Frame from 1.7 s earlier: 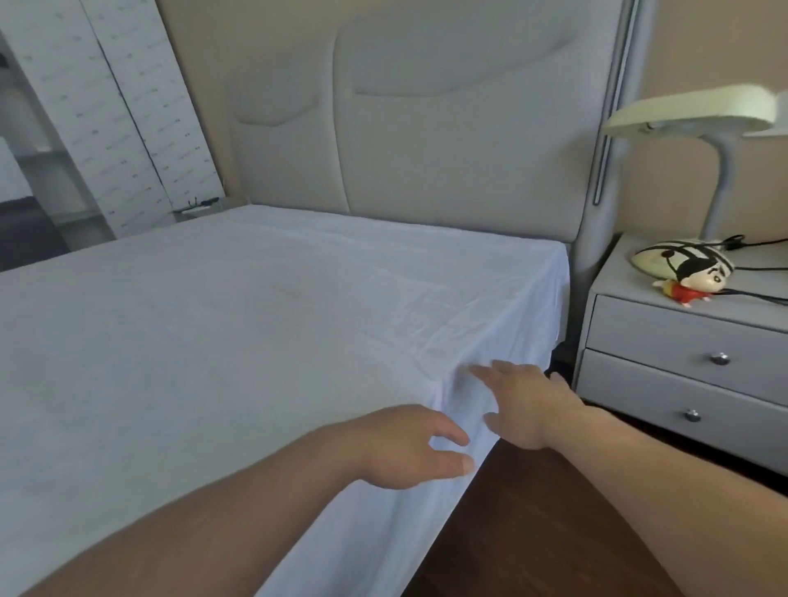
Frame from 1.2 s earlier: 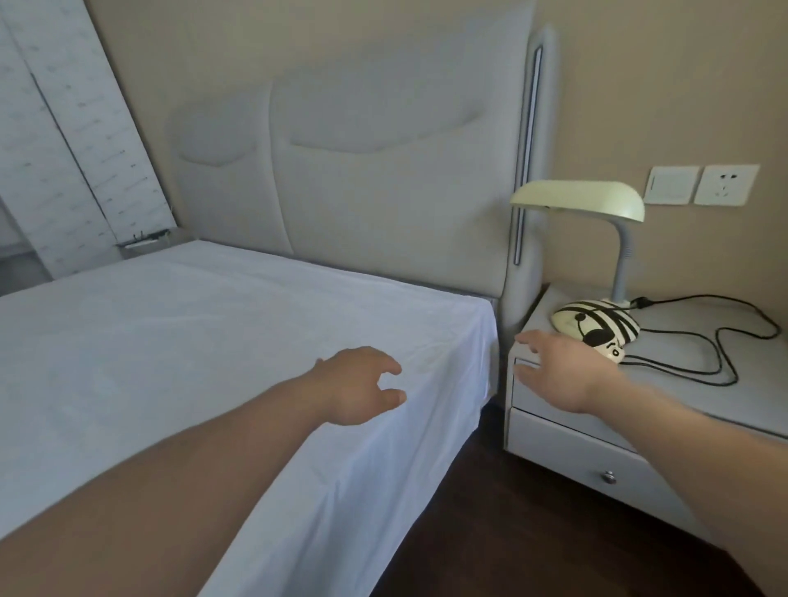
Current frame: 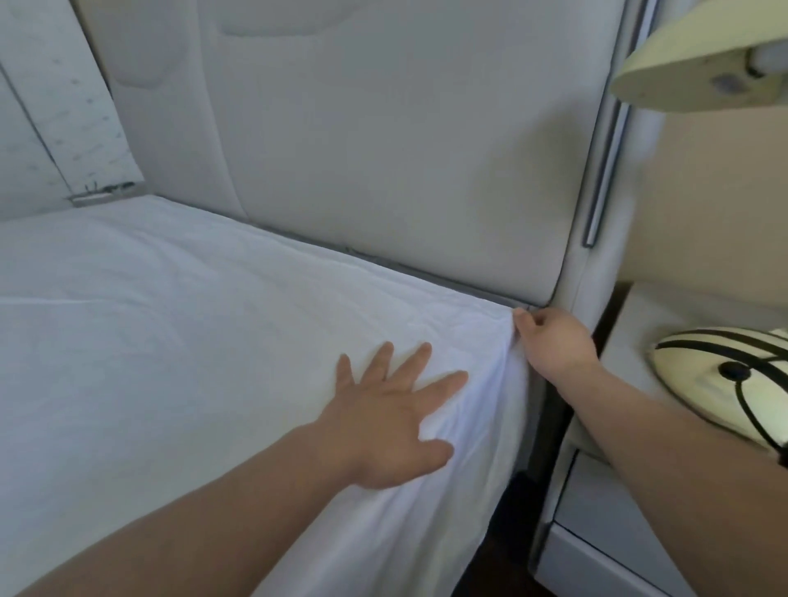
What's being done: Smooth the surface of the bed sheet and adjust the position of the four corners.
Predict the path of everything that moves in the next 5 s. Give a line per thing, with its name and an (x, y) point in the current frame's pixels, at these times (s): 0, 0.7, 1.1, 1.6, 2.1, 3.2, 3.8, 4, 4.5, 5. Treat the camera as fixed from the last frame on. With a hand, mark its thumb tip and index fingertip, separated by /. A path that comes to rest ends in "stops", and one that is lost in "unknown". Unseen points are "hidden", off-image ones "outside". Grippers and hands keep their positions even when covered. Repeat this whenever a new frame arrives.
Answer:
white bed sheet: (197, 357) (193, 344) (198, 346) (117, 353) (92, 345) (27, 144) (64, 226) (63, 224) (67, 224) (90, 222)
left hand: (449, 444)/(465, 368) (456, 437)/(470, 362) (469, 435)/(481, 358) (432, 394)/(429, 334) (322, 377)/(305, 333) (196, 219)/(188, 226) (235, 270)/(229, 264) (231, 273)/(228, 266) (228, 274)/(228, 261) (241, 278)/(244, 268)
right hand: (520, 307)/(525, 342) (542, 309)/(539, 318) (557, 306)/(555, 308) (525, 299)/(518, 303) (326, 299)/(337, 284) (296, 183)/(292, 188) (281, 225)/(279, 228) (279, 223)/(275, 228) (279, 228)/(281, 231) (305, 247)/(300, 246)

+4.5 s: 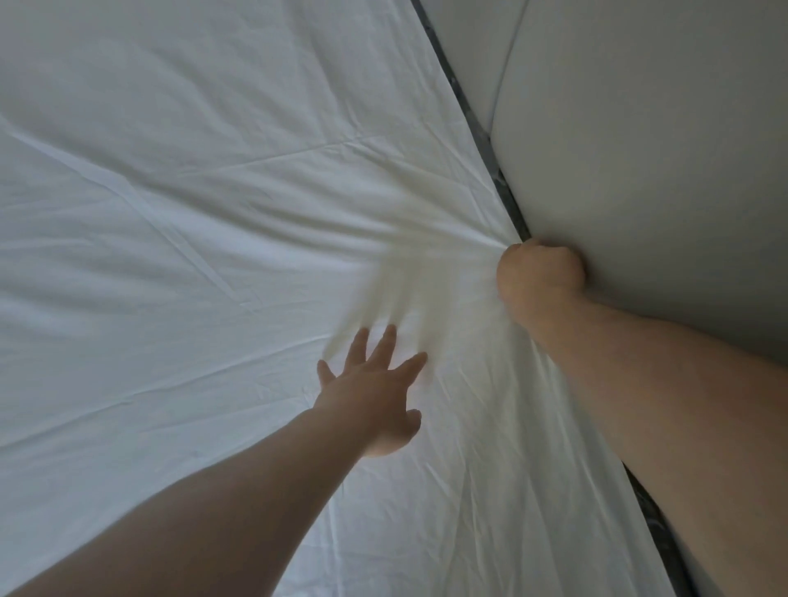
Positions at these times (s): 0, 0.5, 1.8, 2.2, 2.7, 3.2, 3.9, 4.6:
white bed sheet: (222, 252) (253, 267) (412, 581) outside outside (97, 268) stops
left hand: (417, 408)/(426, 345) (432, 455)/(443, 384) outside outside outside outside unknown
right hand: (530, 272)/(528, 259) (548, 365)/(542, 339) outside outside outside outside unknown

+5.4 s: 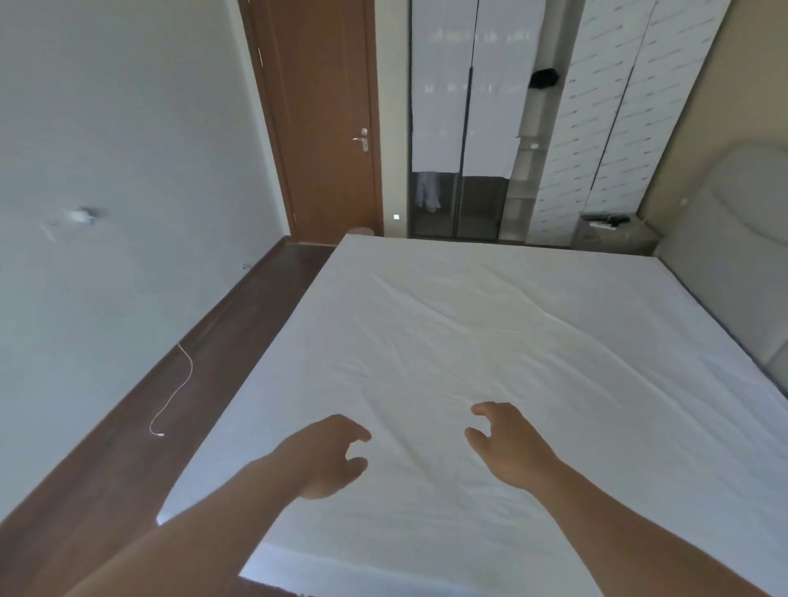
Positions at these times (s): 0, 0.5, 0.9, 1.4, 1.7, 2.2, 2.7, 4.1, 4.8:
left hand: (367, 455)/(370, 428) (262, 354)/(271, 343) (248, 306)/(264, 301) (223, 303)/(246, 300) (224, 273)/(246, 273) (232, 235)/(251, 238) (286, 209)/(301, 212) (370, 149)/(378, 152) (431, 138)/(437, 142)
right hand: (469, 426)/(473, 406) (340, 341)/(350, 335) (322, 318)/(339, 315) (275, 330)/(300, 329) (257, 297)/(280, 298) (238, 260)/(257, 262) (303, 235)/(319, 240) (379, 166)/(386, 171) (430, 149)/(436, 152)

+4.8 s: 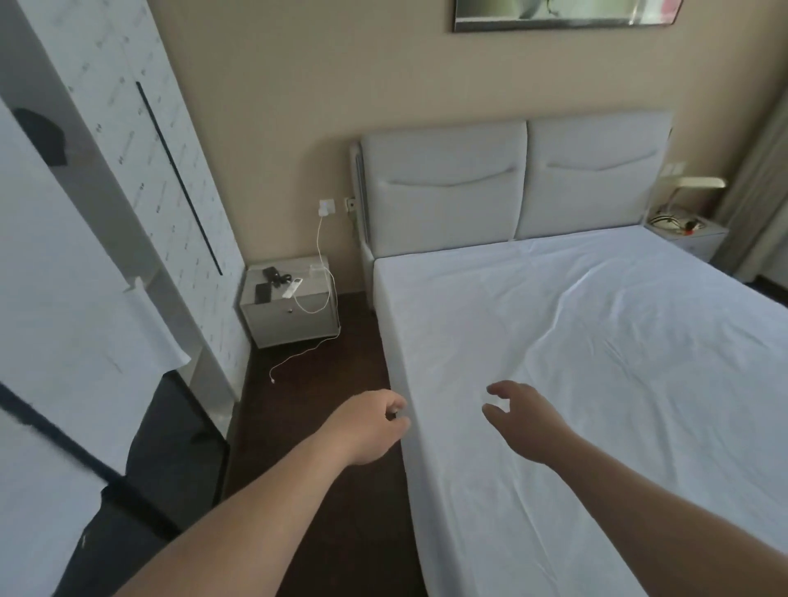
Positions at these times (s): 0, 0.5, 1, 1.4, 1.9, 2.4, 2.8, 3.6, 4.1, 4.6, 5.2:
white bed sheet: (603, 357) (603, 357) (603, 357) (603, 357) (603, 357) (603, 357) (490, 243) (484, 248) (517, 265) (514, 267) (459, 245)
left hand: (407, 416)/(405, 398) (417, 290)/(422, 285) (410, 219)/(415, 217) (409, 197)/(416, 198) (423, 202)/(429, 205) (439, 248)/(444, 249) (437, 252)/(438, 255) (427, 253)/(437, 249) (459, 269)/(475, 268) (445, 278)/(457, 279) (395, 265)/(406, 263)
right hand: (487, 405)/(489, 389) (481, 306)/(489, 301) (456, 232)/(466, 232) (445, 213)/(456, 215) (450, 210)/(458, 215) (442, 257)/(454, 261) (435, 259)/(450, 264) (429, 262)/(447, 262) (473, 275)/(485, 282) (457, 286)/(470, 298) (396, 262)/(406, 269)

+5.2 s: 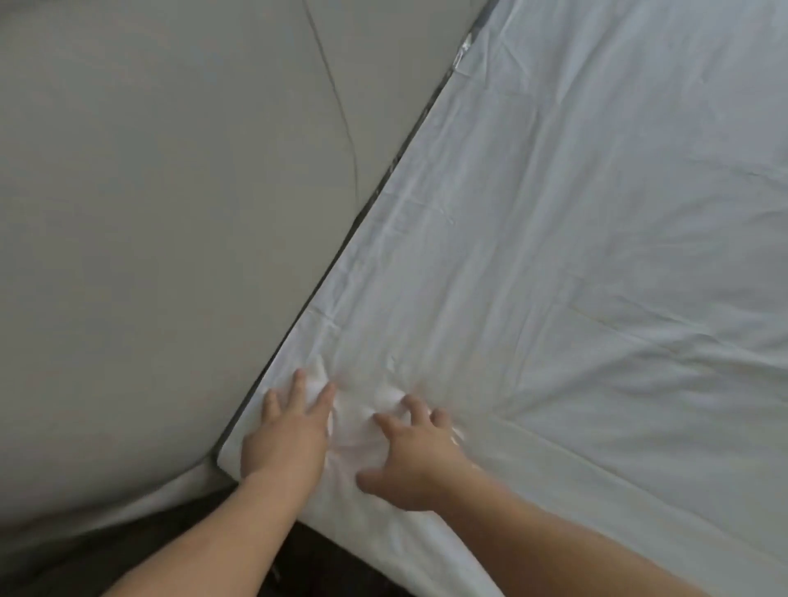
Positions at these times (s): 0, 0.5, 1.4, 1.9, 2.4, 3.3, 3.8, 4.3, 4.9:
white bed sheet: (579, 246) (525, 277) outside (714, 284) (714, 284) (714, 284) (714, 284) (714, 284) outside
left hand: (316, 429)/(331, 378) (263, 483)/(256, 429) (474, 585)/(471, 548) outside unknown
right hand: (360, 474)/(376, 416) (332, 496)/(342, 455) outside outside unknown

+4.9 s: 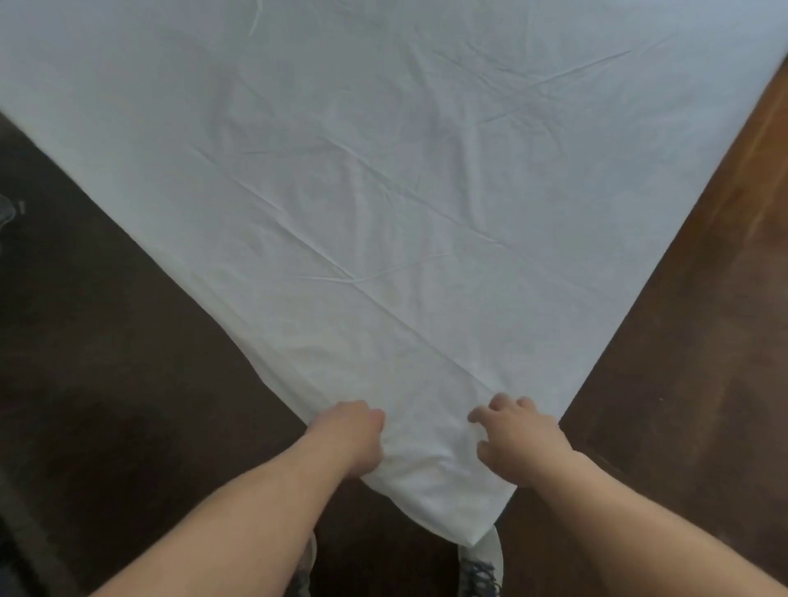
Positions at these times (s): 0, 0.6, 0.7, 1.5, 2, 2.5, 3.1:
white bed sheet: (406, 185) (426, 210) (431, 204) (354, 101) (354, 101) (549, 57) (590, 69)
left hand: (373, 441)/(376, 425) (397, 426)/(414, 401) (392, 475)/(393, 470) (630, 183)/(609, 175) (666, 150)/(640, 127) (711, 190)/(660, 187) (678, 189)/(630, 174)
right hand: (482, 438)/(470, 413) (541, 434)/(519, 395) (559, 463)/(537, 434) outside (754, 114)/(721, 83) (731, 152)/(692, 145) (717, 126)/(682, 113)

